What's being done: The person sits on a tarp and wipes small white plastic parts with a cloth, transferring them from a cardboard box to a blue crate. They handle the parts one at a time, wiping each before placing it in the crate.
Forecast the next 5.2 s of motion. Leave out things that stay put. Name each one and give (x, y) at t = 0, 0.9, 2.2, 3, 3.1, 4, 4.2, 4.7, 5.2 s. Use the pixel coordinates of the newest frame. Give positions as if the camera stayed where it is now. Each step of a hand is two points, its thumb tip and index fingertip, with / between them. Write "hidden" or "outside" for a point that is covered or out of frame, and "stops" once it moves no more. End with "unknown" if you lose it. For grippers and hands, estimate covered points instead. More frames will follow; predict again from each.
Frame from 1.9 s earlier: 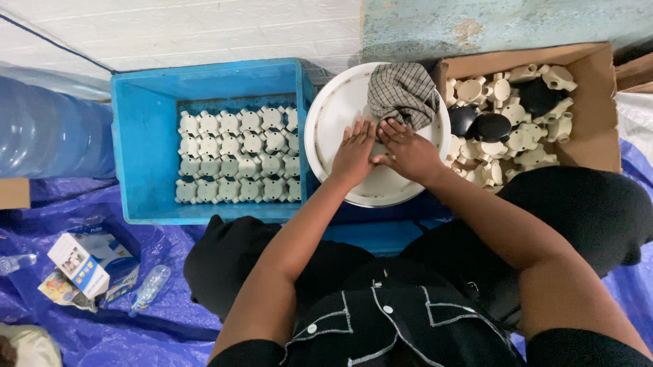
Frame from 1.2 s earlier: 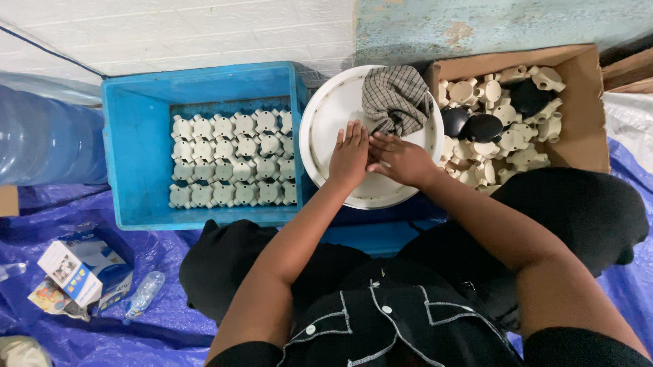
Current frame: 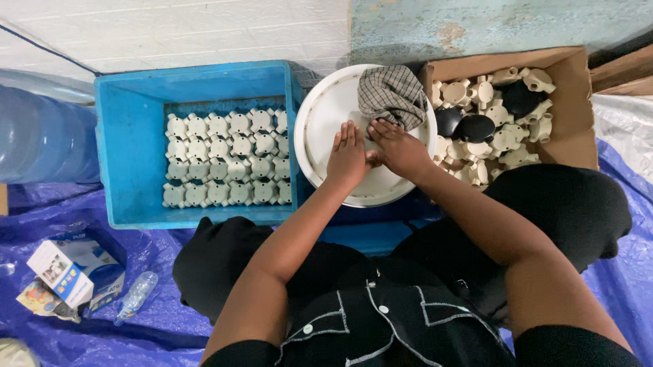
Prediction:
left hand: (372, 157)/(358, 129) (377, 155)/(354, 128) (371, 152)/(353, 126) (369, 161)/(358, 126) (360, 157)/(360, 125) (356, 160)/(362, 124) (369, 157)/(356, 125) (358, 158)/(361, 122) (370, 159)/(358, 123)
right hand: (367, 154)/(371, 130) (367, 156)/(369, 133) (364, 154)/(369, 131) (364, 161)/(368, 136) (358, 176)/(360, 151) (366, 164)/(367, 144) (367, 157)/(368, 136) (368, 178)/(369, 158) (365, 157)/(366, 140)

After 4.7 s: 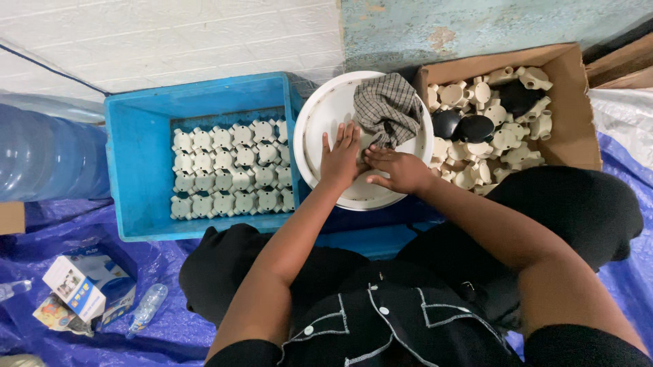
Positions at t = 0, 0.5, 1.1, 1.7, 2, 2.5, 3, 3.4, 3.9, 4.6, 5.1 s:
left hand: (356, 162)/(357, 127) (368, 162)/(355, 128) (368, 164)/(355, 130) (369, 156)/(351, 132) (364, 161)/(354, 130) (360, 167)/(354, 125) (368, 162)/(356, 125) (358, 160)/(359, 126) (365, 163)/(364, 127) (374, 163)/(364, 128) (373, 160)/(349, 130)
right hand: (366, 181)/(366, 161) (362, 160)/(362, 144) (368, 172)/(367, 155) (360, 155)/(361, 135) (361, 179)/(361, 158) (350, 181)/(354, 154) (360, 161)/(364, 141) (368, 172)/(368, 155) (371, 158)/(372, 140) (368, 164)/(370, 147) (367, 159)/(368, 140)

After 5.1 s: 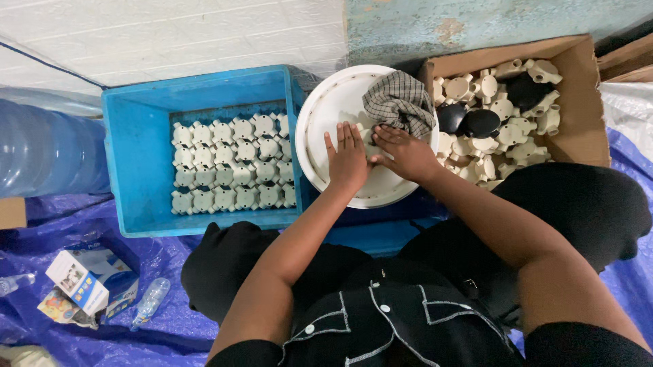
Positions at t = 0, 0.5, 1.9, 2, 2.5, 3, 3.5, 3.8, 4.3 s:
left hand: (377, 158)/(353, 127) (370, 159)/(353, 131) (371, 159)/(355, 123) (379, 162)/(358, 126) (378, 159)/(358, 129) (370, 162)/(354, 130) (371, 166)/(356, 133) (372, 167)/(352, 134) (372, 169)/(349, 140)
right hand: (372, 157)/(373, 137) (368, 158)/(369, 139) (357, 181)/(363, 159) (364, 166)/(367, 147) (382, 153)/(384, 130) (385, 139)/(377, 116) (383, 162)/(356, 140) (374, 163)/(356, 131) (374, 167)/(361, 133)

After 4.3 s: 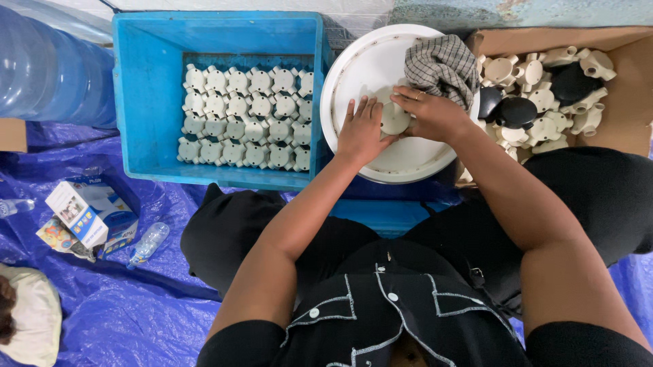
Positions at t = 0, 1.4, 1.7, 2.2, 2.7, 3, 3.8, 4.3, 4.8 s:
white round plastic junction box: (394, 116) (286, 126) (237, 119) (208, 113) (221, 118) (232, 125) (234, 126) (212, 127) (212, 127)
left hand: (399, 140)/(380, 105) (301, 142)/(264, 116) (255, 133)/(215, 111) (228, 121)/(197, 109) (238, 127)/(214, 120) (244, 134)/(225, 127) (240, 131)/(224, 124) (255, 129)/(243, 112) (333, 103)/(336, 88)
right hand: (401, 139)/(395, 99) (303, 140)/(277, 108) (255, 130)/(223, 102) (222, 118)/(195, 100) (231, 111)/(210, 109) (239, 115)/(223, 120) (245, 123)/(225, 121) (252, 123)/(230, 112) (339, 103)/(322, 70)

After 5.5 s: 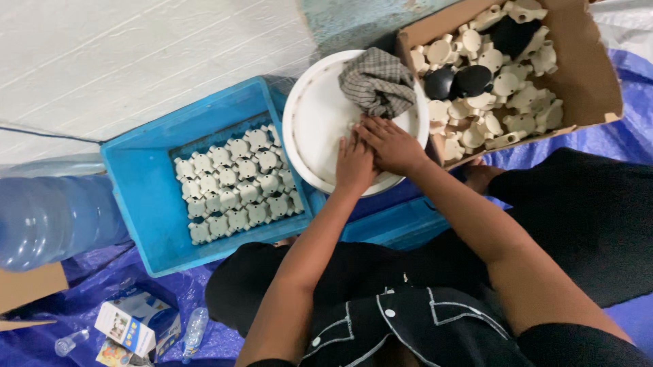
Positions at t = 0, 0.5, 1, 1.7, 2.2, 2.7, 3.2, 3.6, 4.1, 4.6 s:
white round plastic junction box: hidden hidden hidden hidden hidden (522, 91) (537, 70) (474, 92) (368, 142) (355, 139)
left hand: (378, 174)/(370, 137) (375, 170)/(362, 141) (472, 123)/(465, 94) (495, 88)/(498, 83) (497, 88)/(502, 83) (498, 101)/(519, 81) (510, 93)/(534, 50) (460, 115)/(462, 70) (374, 158)/(357, 126) (358, 160)/(342, 126)
right hand: (374, 157)/(358, 128) (369, 159)/(352, 131) (458, 120)/(452, 73) (499, 94)/(521, 64) (511, 94)/(525, 67) (524, 102)/(541, 69) (542, 88)/(553, 39) (480, 114)/(471, 60) (379, 156)/(356, 122) (365, 123)/(355, 117)

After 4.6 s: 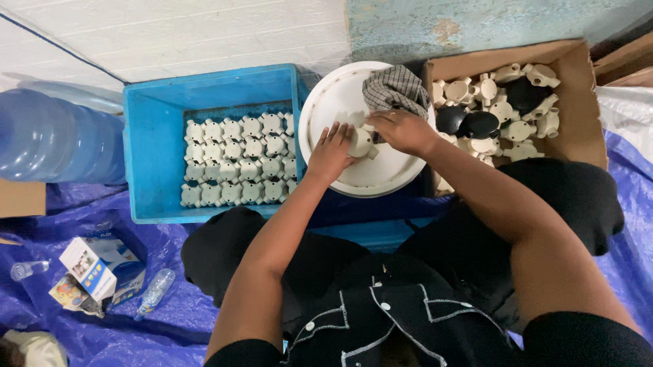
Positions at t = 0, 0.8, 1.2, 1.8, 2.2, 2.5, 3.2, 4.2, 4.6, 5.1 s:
right hand: (372, 127)/(365, 120) (365, 140)/(358, 133) (362, 151)/(361, 127) (358, 177)/(357, 151) (356, 158)/(356, 134) (351, 157)/(352, 129) (358, 158)/(357, 136) (362, 159)/(363, 135) (357, 178)/(356, 151) (356, 175)/(354, 149)

